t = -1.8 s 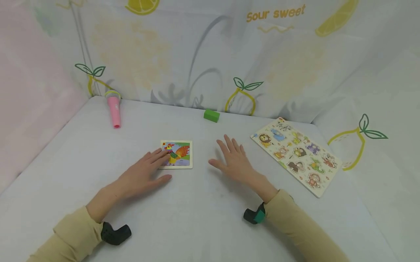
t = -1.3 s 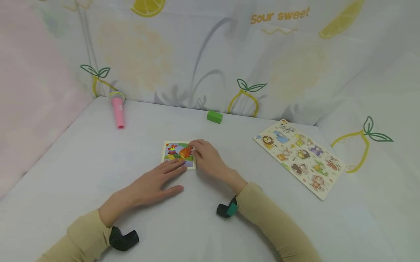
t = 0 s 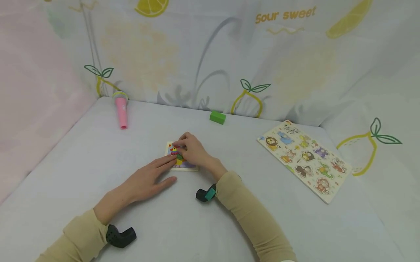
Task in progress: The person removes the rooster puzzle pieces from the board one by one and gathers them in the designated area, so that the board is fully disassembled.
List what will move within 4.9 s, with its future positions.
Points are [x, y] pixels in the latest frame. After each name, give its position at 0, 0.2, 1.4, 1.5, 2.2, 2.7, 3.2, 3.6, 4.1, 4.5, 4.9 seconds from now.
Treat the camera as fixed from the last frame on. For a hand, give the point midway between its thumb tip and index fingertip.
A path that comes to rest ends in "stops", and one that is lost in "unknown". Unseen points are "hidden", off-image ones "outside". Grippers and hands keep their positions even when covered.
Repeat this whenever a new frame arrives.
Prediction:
rooster head puzzle piece: [173, 148] [174, 148] [173, 147] [173, 147] [193, 140] [221, 145] [219, 147] stops
right hand: [171, 147] [171, 147] [170, 145] [170, 145] [189, 140] [217, 142] [216, 146] stops

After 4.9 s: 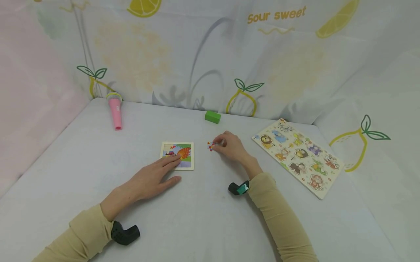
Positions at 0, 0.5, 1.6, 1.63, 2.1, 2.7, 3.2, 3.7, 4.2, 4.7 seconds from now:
right hand: [210, 146] [211, 141] [186, 142] [185, 142] [178, 146] [176, 147] stops

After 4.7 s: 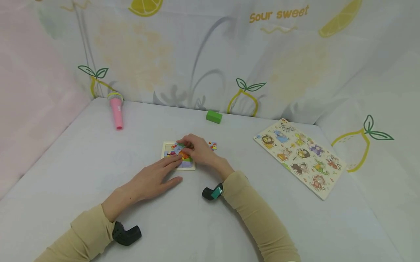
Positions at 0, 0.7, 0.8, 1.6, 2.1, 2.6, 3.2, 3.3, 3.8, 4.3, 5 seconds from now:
light blue puzzle piece: [178, 147] [178, 147] [178, 147] [202, 142] [227, 141] [223, 146] stops
right hand: [175, 147] [177, 146] [177, 146] [200, 139] [226, 139] [222, 143] stops

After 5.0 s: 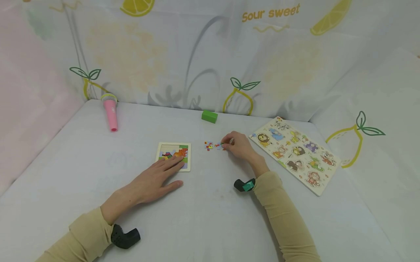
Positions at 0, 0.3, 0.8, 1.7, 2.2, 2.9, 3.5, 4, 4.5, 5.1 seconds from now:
right hand: [219, 145] [218, 144] [204, 139] [181, 147] stops

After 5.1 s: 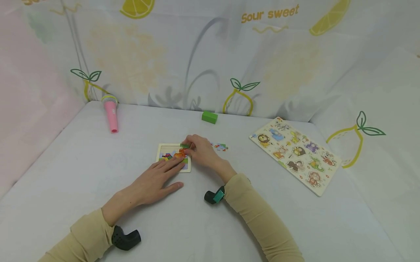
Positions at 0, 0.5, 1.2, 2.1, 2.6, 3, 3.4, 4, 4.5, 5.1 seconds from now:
green and orange puzzle piece: [184, 148] [192, 142] [236, 148] stops
right hand: [179, 149] [187, 141] [233, 145] [232, 147] [233, 149] [233, 149] [233, 149] [234, 148] [191, 143] [162, 157]

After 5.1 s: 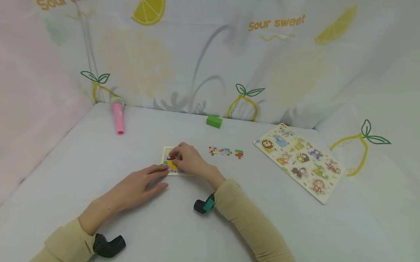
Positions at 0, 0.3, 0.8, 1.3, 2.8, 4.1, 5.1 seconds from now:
rooster chest puzzle piece: [169, 160] [169, 160] [169, 159] [170, 158] [173, 155] [213, 160] [213, 160]
right hand: [167, 159] [166, 159] [166, 159] [165, 159] [170, 156] [211, 159] [212, 162]

